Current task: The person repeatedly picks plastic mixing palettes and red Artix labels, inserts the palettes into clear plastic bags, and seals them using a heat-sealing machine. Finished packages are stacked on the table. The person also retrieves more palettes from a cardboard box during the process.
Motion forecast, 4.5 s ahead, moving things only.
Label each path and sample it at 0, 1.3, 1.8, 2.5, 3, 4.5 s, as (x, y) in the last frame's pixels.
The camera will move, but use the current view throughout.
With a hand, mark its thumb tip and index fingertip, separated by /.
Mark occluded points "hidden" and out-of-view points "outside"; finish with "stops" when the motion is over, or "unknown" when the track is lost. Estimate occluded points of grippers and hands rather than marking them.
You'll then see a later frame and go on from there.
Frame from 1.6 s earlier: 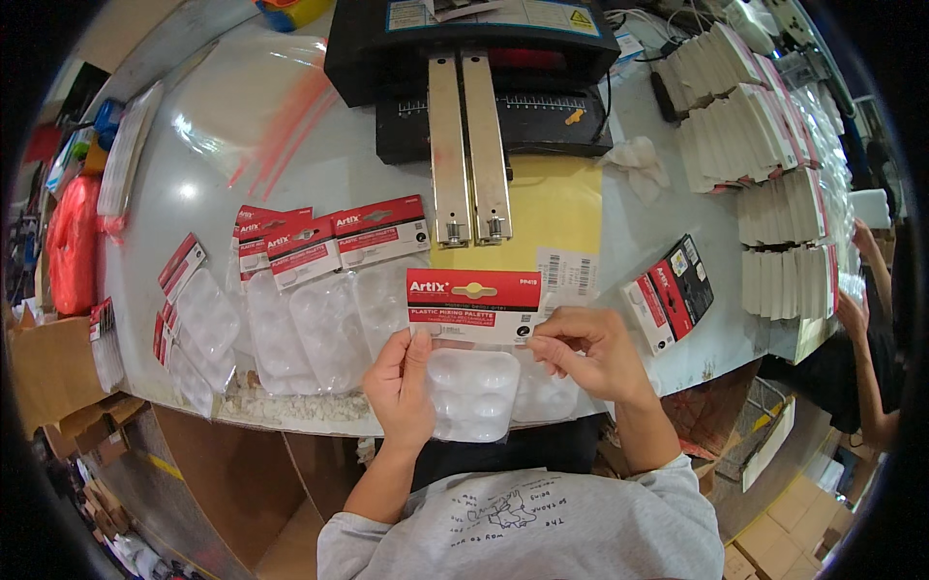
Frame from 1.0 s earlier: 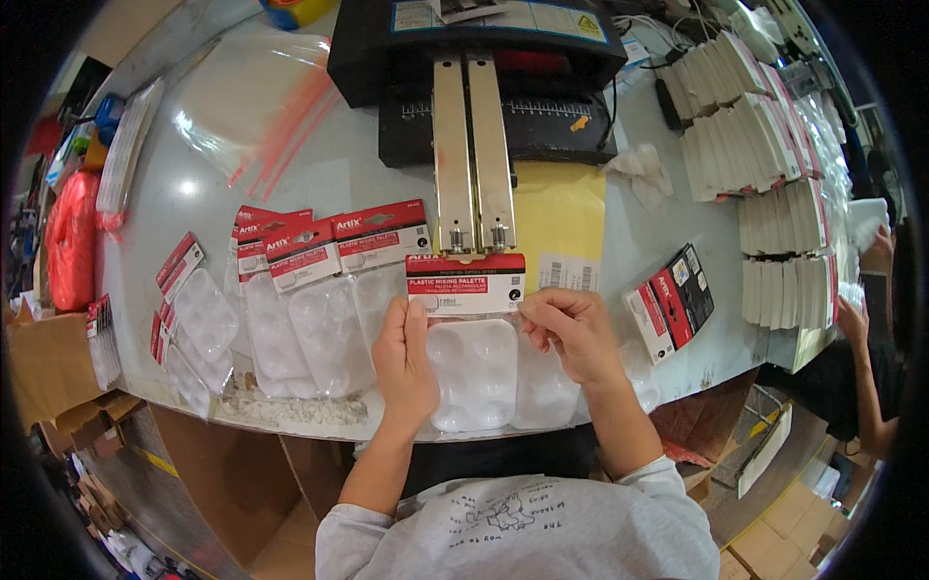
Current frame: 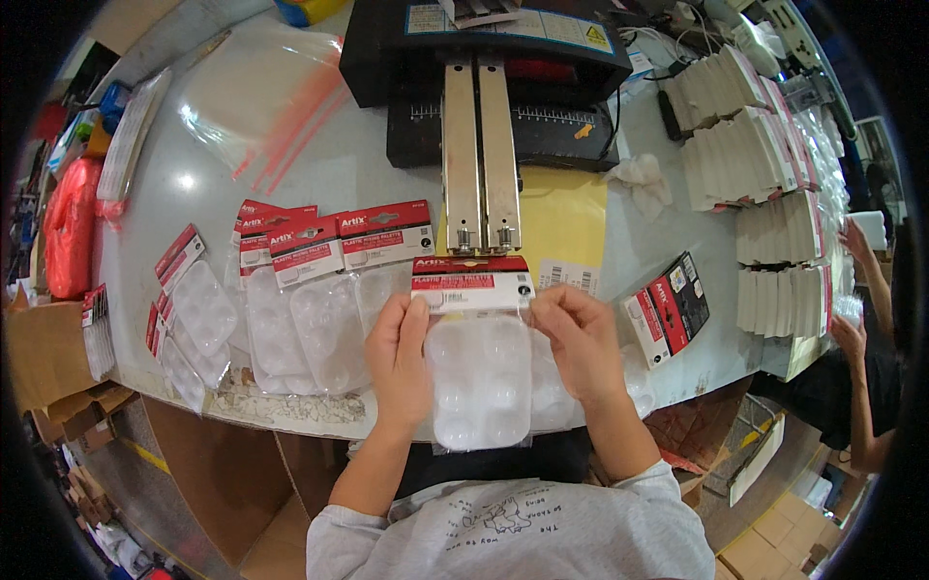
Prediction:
packaged palette with red Artix header: (476, 351) (335, 314) (265, 313) (227, 334) (158, 348) (158, 348)
pile of packaged palettes with red headers: (290, 304) (276, 318) (211, 315) (183, 326) (139, 307) (129, 336)
left hand: (418, 297)/(436, 313) (321, 280)/(281, 251) (343, 336)/(292, 287) (163, 331)/(145, 320) (128, 298)/(115, 286) (67, 345)/(59, 330)
right hand: (536, 303)/(526, 308) (651, 292)/(691, 255) (645, 304)/(697, 258) (279, 385)/(240, 339) (279, 390)/(252, 326) (561, 370)/(547, 356)

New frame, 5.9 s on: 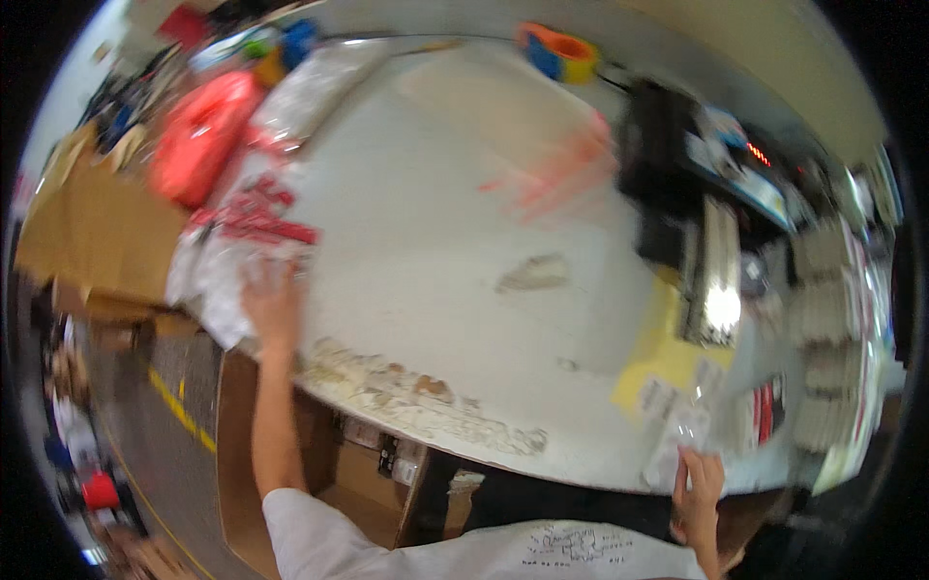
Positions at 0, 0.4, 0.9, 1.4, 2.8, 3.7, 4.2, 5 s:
pile of packaged palettes with red headers: (244, 264) (224, 244) (255, 271) stops
bagged white palette: (679, 442) (679, 442) (679, 442) (650, 432) stops
bagged white palette: hidden (732, 466) (693, 469) (646, 442) stops
left hand: (295, 287)/(286, 260) (254, 271)/(256, 245) (627, 442)/(620, 389) (624, 452)/(605, 414) unknown
right hand: (685, 463)/(684, 449) (716, 493)/(728, 480) (677, 476)/(712, 459) (652, 445)/(679, 418) (646, 513)/(648, 505) outside (525, 523)/(533, 541) (533, 533)/(537, 546)

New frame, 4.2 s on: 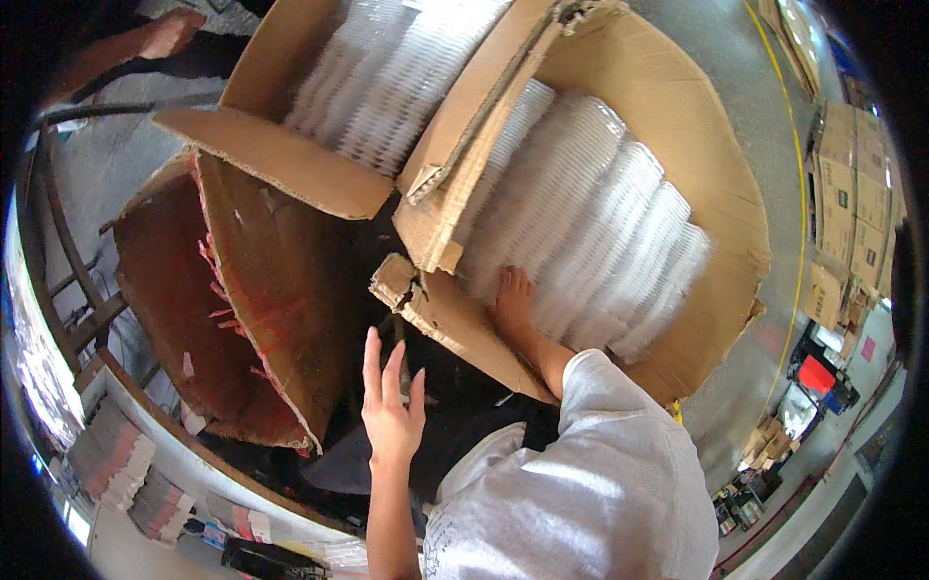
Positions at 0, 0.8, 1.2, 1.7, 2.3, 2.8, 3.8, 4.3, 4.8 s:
stack of bagged white palettes: hidden (498, 274) (499, 260) (496, 257) (518, 260) (323, 566) (443, 574) (442, 566) outside
left hand: (416, 372)/(400, 343) (388, 405)/(378, 391) (389, 398)/(379, 385) (383, 397)/(374, 386) (389, 390)/(381, 378) (433, 576)/(303, 562) (468, 570)/(443, 545) (469, 570)/(441, 549) outside/(438, 570)
right hand: (492, 302)/(503, 267) (492, 302)/(503, 267) (494, 295)/(492, 252) (490, 292)/(495, 248) (521, 303)/(527, 256) outside/(275, 552) outside/(391, 579) (419, 572)/(377, 563) outside

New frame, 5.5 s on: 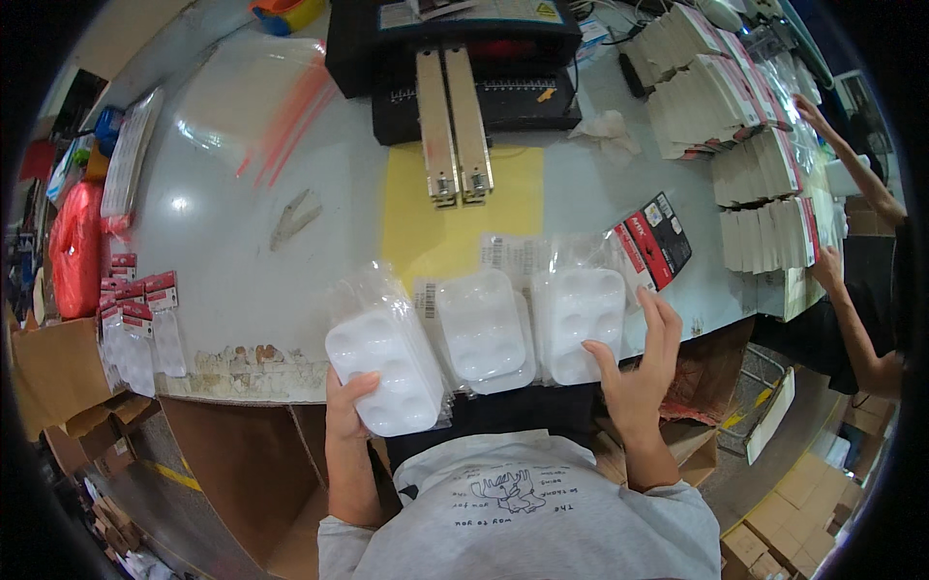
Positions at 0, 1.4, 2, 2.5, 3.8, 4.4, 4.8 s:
bagged white palette: (491, 336) (697, 294) (703, 281) stops
bagged white palette: (480, 323) (700, 291) (705, 279) stops
stack of bagged white palettes: (383, 365) (463, 365) (465, 363) (448, 359) stops
stack of bagged white palettes: (581, 323) (590, 327) (538, 328) (528, 329) (550, 337) stops
red Artix header card: hidden hidden hidden hidden (644, 232) (688, 242) (510, 285)
bagged white palette: hidden hidden hidden hidden hidden (447, 368) (496, 373)
left hand: (372, 377)/(371, 333) (455, 373)/(424, 316) (454, 369)/(427, 329) (434, 362)/(416, 330) (403, 318)/(382, 321) (408, 312)/(395, 315) (471, 321)/(472, 308)
right hand: (590, 342)/(629, 303) (703, 282)/(702, 281) (532, 366)/(578, 313) (555, 359)/(576, 302) (607, 261)/(675, 207) (667, 242)/(695, 232) (517, 277)/(537, 255)

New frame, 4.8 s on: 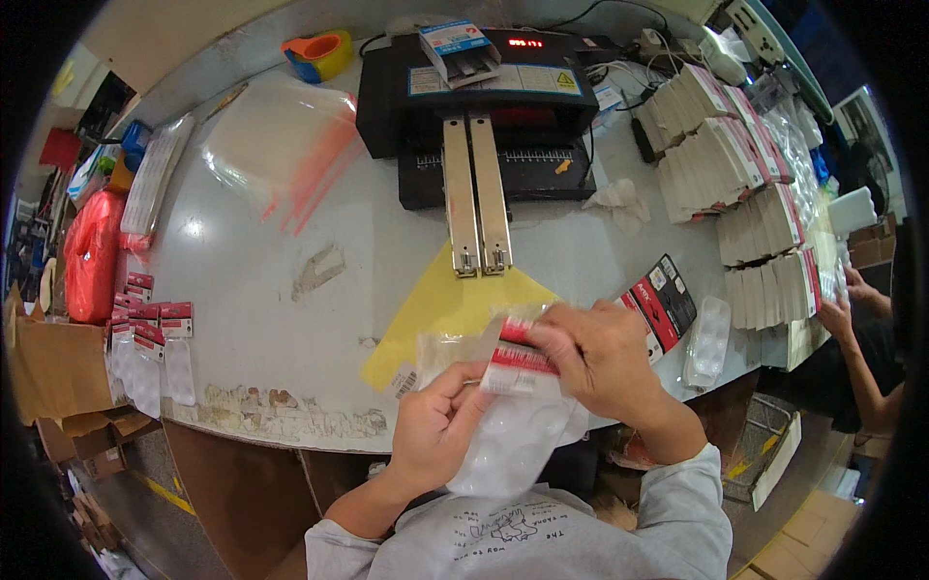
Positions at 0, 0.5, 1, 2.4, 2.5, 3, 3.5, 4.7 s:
red Artix header card: (525, 357) (518, 353) (524, 333) (460, 258) (462, 262) (449, 264) (310, 259) (310, 259)
bagged white palette: (508, 435) (475, 415) (491, 404) (474, 348) (474, 353) (456, 360) (312, 327) (312, 327)
bagged white palette: hidden hidden hidden hidden hidden hidden (464, 434) (515, 434)
crumpled white cloth: (620, 202) (620, 202) (620, 202) (620, 202) (620, 202) (620, 202) (604, 202) (612, 223)
left hand: (487, 386)/(487, 374) (470, 366)/(471, 357) (476, 373)/(478, 372) (425, 290)/(429, 315) (425, 290)/(428, 316) (391, 290)/(400, 307) (416, 389)/(392, 388) (507, 397)/(518, 393)
right hand: (532, 348)/(550, 327) (518, 358)/(525, 330) (530, 328)/(531, 312) (518, 280)/(516, 299) (518, 285)/(516, 301) (560, 256)/(554, 268) (617, 199)/(620, 185) (541, 369)/(554, 342)

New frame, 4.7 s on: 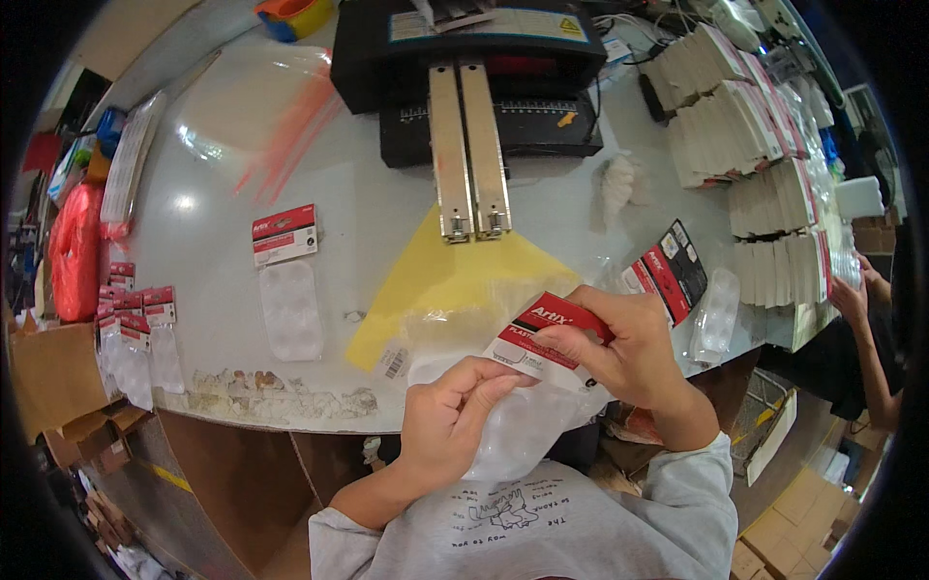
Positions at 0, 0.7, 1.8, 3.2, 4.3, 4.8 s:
red Artix header card: (552, 341) (480, 312) (456, 230) (303, 250) stops
bagged white palette: (515, 420) (480, 405) (475, 332) (320, 327) stops
red Artix header card: hidden hidden hidden (665, 267) (691, 279) (514, 340)
bagged white palette: hidden hidden (454, 422) (461, 406) (506, 439) (484, 416)
left hand: (506, 379)/(517, 373) (427, 342)/(439, 354) (415, 247)/(428, 272) (416, 357)/(400, 354) (455, 352)/(460, 347) (464, 366)/(467, 366)
right hand: (544, 351)/(559, 319) (551, 340)/(541, 344) (516, 242)/(514, 260) (643, 279)/(683, 248) (639, 305)/(668, 263) (503, 354)/(517, 333)

